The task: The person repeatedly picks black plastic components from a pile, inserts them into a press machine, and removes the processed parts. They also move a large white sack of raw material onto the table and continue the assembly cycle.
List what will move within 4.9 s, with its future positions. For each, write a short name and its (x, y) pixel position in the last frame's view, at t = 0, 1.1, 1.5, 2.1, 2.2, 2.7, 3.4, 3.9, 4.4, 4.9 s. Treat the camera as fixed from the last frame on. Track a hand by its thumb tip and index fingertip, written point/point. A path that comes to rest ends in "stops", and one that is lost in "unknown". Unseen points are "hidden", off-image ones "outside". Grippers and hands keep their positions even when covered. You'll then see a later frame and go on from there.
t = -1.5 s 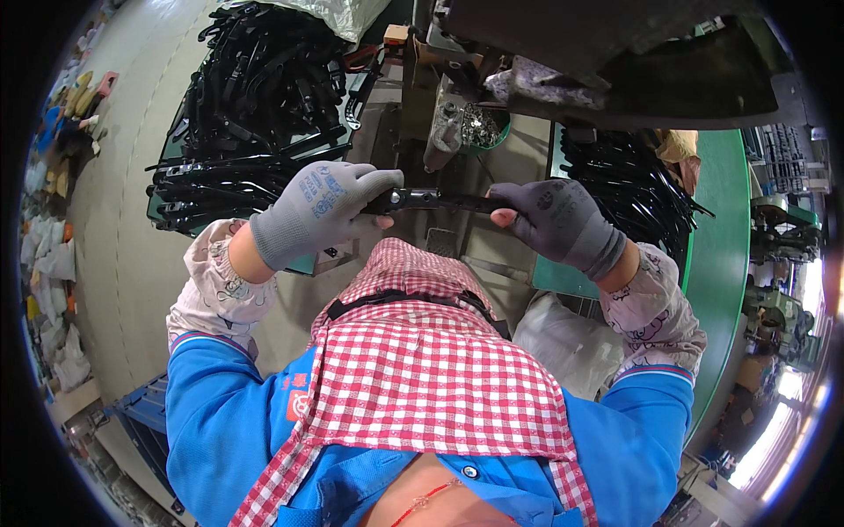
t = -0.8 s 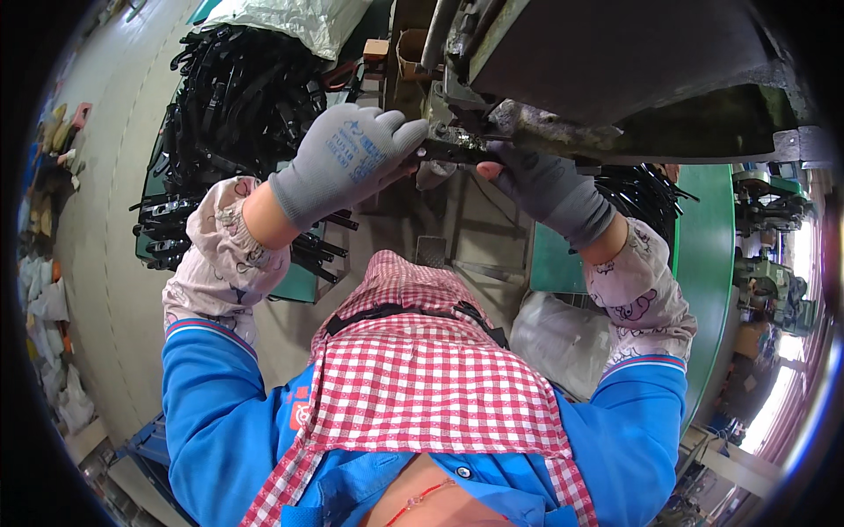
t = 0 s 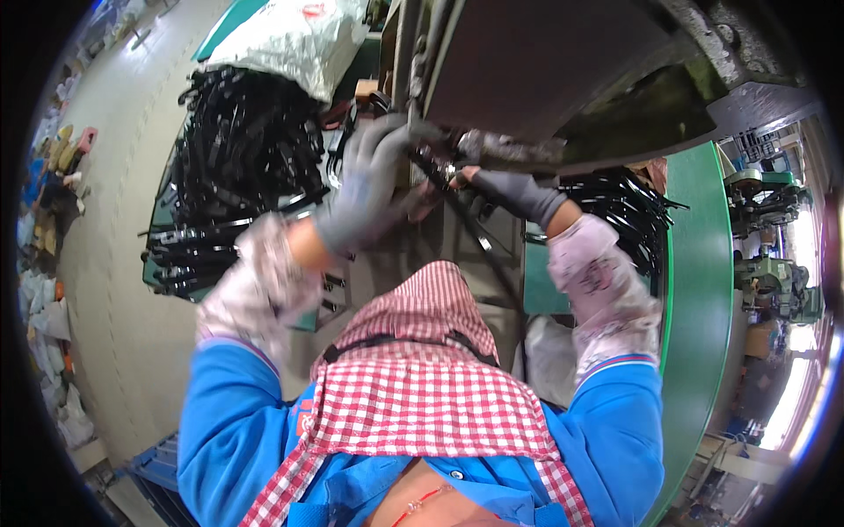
black wiper arm assembly: (464, 217) (241, 230) hidden hidden hidden hidden hidden hidden hidden hidden
short black hooked bracket: hidden hidden hidden hidden hidden (375, 292) (403, 256) (415, 173) (413, 165) (399, 122)
long black bar: hidden hidden hidden hidden (568, 245) (572, 245) (485, 251) (462, 183) (463, 186) (473, 236)
left hand: (428, 182)/(430, 147) (232, 216)/(241, 227) (219, 178)/(211, 189) (213, 175)/(211, 179) (206, 180)/(207, 185) (392, 288)/(375, 264) (413, 275)/(406, 242) (401, 191)/(403, 164) (403, 176)/(407, 154) (517, 276)/(517, 276)
right hand: (462, 166)/(460, 181) (466, 166)/(470, 156) (463, 177)/(459, 172) (460, 195)/(468, 176) (504, 221)/(511, 202) (573, 265)/(569, 255) (484, 262)/(485, 234) (457, 196)/(464, 168) (447, 186)/(448, 192) (449, 163)/(461, 153)

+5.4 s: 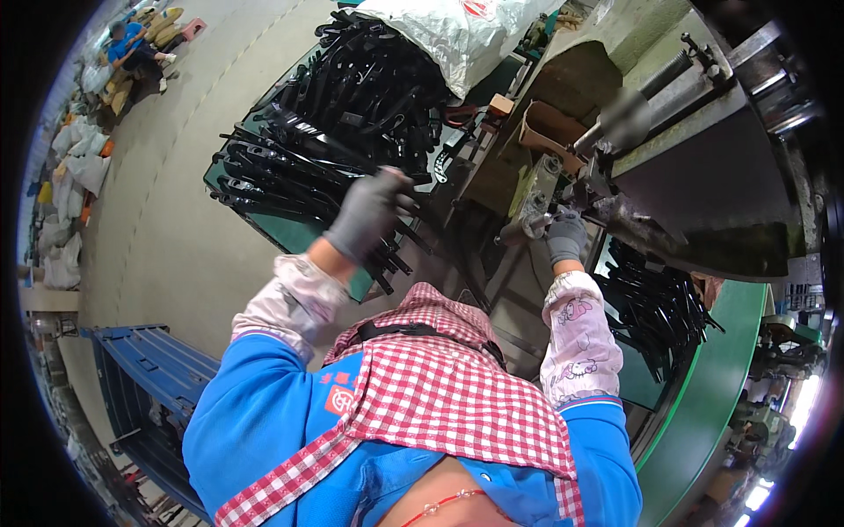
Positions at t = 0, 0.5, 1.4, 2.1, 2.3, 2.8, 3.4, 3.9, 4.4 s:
short black hooked bracket: hidden (288, 93) (452, 214) (539, 329) (537, 311) (502, 267) (543, 206) (541, 185) (555, 148)
long black bar: hidden hidden hidden (628, 289) (624, 298) (566, 292) (584, 240) (553, 279) (572, 288)
left hand: (402, 174)/(412, 186) (294, 95)/(290, 96) (442, 226)/(448, 218) (535, 348)/(546, 313) (531, 330)/(546, 298) (493, 282)/(515, 249) (520, 211)/(535, 191) (528, 194)/(547, 176) (579, 334)/(575, 336)
right hand: (557, 217)/(561, 209) (558, 224)/(560, 215) (537, 219)/(550, 205) (620, 293)/(620, 280) (617, 302)/(622, 285) (570, 302)/(585, 299) (578, 242)/(592, 228) (562, 226)/(552, 242) (552, 211)/(560, 207)

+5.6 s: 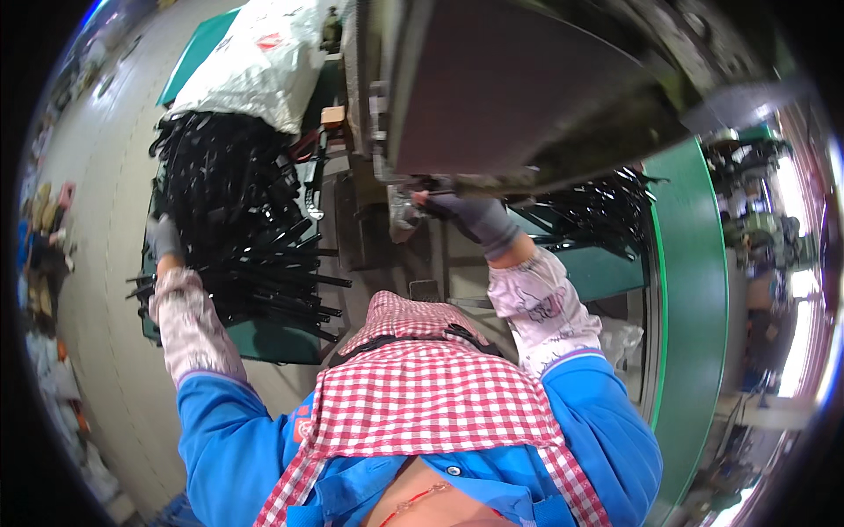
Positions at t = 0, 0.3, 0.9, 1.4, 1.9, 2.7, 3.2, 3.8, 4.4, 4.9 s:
short black hooked bracket: (156, 211) (167, 209) (418, 290) (416, 291) (381, 265) (384, 175) (386, 154) (157, 271) hidden hidden
long black bar: hidden hidden (544, 203) (510, 259) (446, 252) (475, 255) (471, 260) (247, 257) hidden hidden
short black hooked bracket: hidden hidden hidden hidden hidden hidden hidden hidden (164, 212) (134, 224)
left hand: (163, 211)/(158, 209) (182, 224)/(182, 213) (424, 312)/(413, 280) (416, 313)/(414, 278) (370, 280)/(374, 244) (382, 189)/(382, 153) (511, 298)/(512, 303) (225, 232)/(235, 233) (185, 210)/(176, 208) (152, 222)/(150, 224)
right hand: (422, 199)/(411, 194) (417, 187)/(412, 182) (533, 212)/(532, 201) (516, 270)/(507, 246) (443, 261)/(454, 241) (440, 214)/(443, 227) (435, 182)/(446, 182) (446, 179)/(448, 165) (457, 202)/(450, 199) (414, 199)/(420, 190)

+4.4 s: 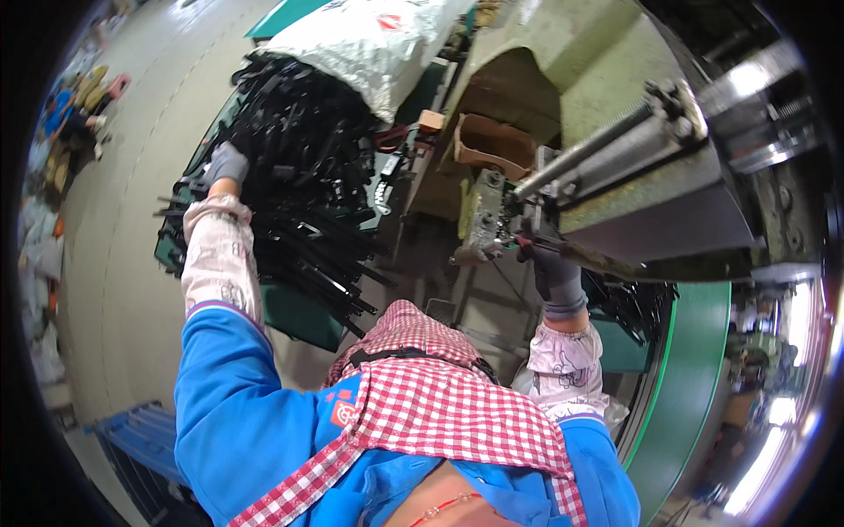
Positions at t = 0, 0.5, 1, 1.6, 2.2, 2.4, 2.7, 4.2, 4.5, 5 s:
short black hooked bracket: (218, 148) (181, 147) (288, 269) (449, 323) (440, 324) (439, 326) (442, 326) (484, 229) (483, 219) (489, 194)
long black bar: hidden hidden (580, 304) (622, 320) (599, 322) (589, 326) (586, 332) (541, 253) (553, 310) (528, 316)
left hand: (240, 153)/(231, 148) (201, 153)/(198, 153) (286, 272)/(298, 241) (445, 341)/(454, 307) (430, 343)/(444, 309) (436, 348)/(444, 317) (441, 342)/(447, 309) (461, 236)/(471, 208) (460, 229)/(470, 202) (524, 321)/(519, 309)
right hand: (526, 247)/(520, 242) (497, 234)/(500, 225) (554, 294)/(563, 281) (598, 319)/(605, 296) (708, 340)/(707, 328) (705, 350)/(701, 345) (697, 364)/(694, 355) (523, 238)/(531, 245) (518, 254)/(527, 263) (501, 213)/(506, 211)

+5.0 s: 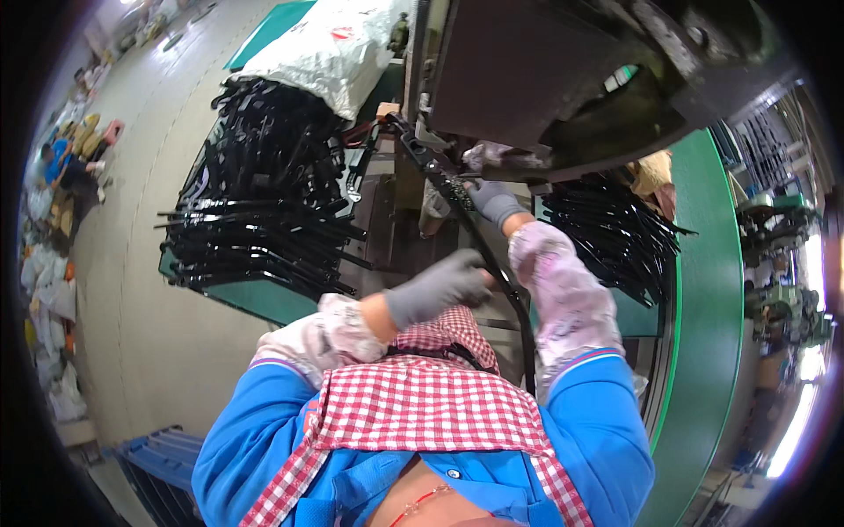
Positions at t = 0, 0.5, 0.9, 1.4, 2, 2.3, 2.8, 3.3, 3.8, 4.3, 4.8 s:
short black hooked bracket: (411, 142) (325, 164) (188, 207) (180, 208) stops
long black bar: (494, 270) (435, 246) (283, 222) hidden hidden hidden hidden hidden hidden hidden hidden
short black hooked bracket: hidden hidden hidden hidden (324, 224) (404, 296) (461, 295) (401, 261) (406, 229) (427, 186) (427, 170)
long black bar: hidden hidden hidden hidden (620, 283) (599, 280) (587, 300) (496, 247) (457, 220) (472, 195) (487, 255)
left hand: (487, 273)/(486, 266) (445, 252)/(456, 258) (263, 205)/(266, 205) (310, 149)/(305, 144) (318, 225)/(333, 203) (417, 308)/(411, 278) (465, 318)/(462, 281) (405, 286)/(399, 250) (396, 243)/(402, 210) (415, 200)/(421, 175) (421, 184)/(429, 154)
right hand: (468, 185)/(476, 185) (478, 193)/(483, 188) (485, 191)/(489, 181) (456, 194)/(458, 183) (428, 200)/(437, 189) (556, 278)/(560, 265) (540, 300)/(538, 274) (488, 264)/(495, 239) (455, 242)/(462, 218) (463, 210)/(470, 195) (473, 213)/(472, 221)

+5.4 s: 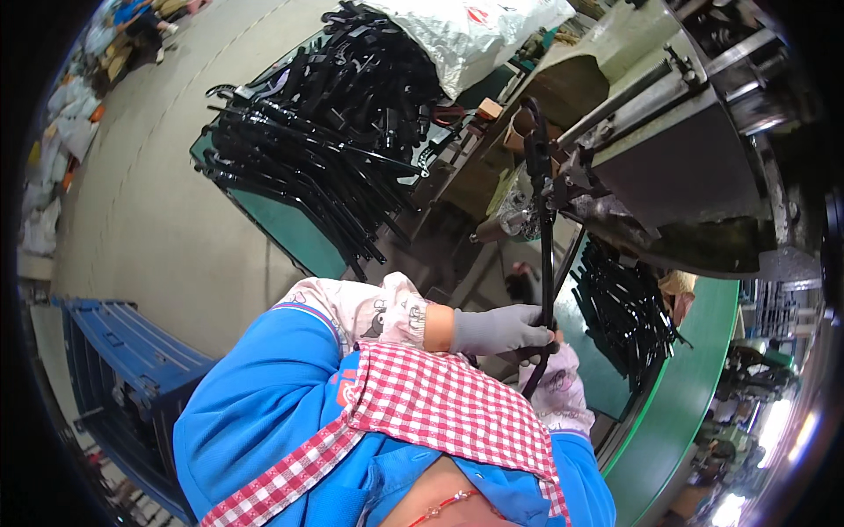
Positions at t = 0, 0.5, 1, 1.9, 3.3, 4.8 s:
short black hooked bracket: (537, 145) (212, 198) (219, 186) (212, 200) hidden hidden
long black bar: (547, 290) (293, 211) (265, 175) (278, 183) hidden hidden
bundle of black wiper arms: (303, 165) (303, 165) (253, 131) (259, 145) (195, 325) outside
left hand: (552, 334)/(554, 336) (291, 204)/(295, 205) (294, 204)/(296, 205) (289, 244)/(294, 225) (246, 335)/(269, 307) outside
right hand: (531, 270)/(518, 269) (407, 255)/(413, 235) (318, 173)/(345, 149) (302, 211)/(326, 176) (259, 356)/(267, 287) outside

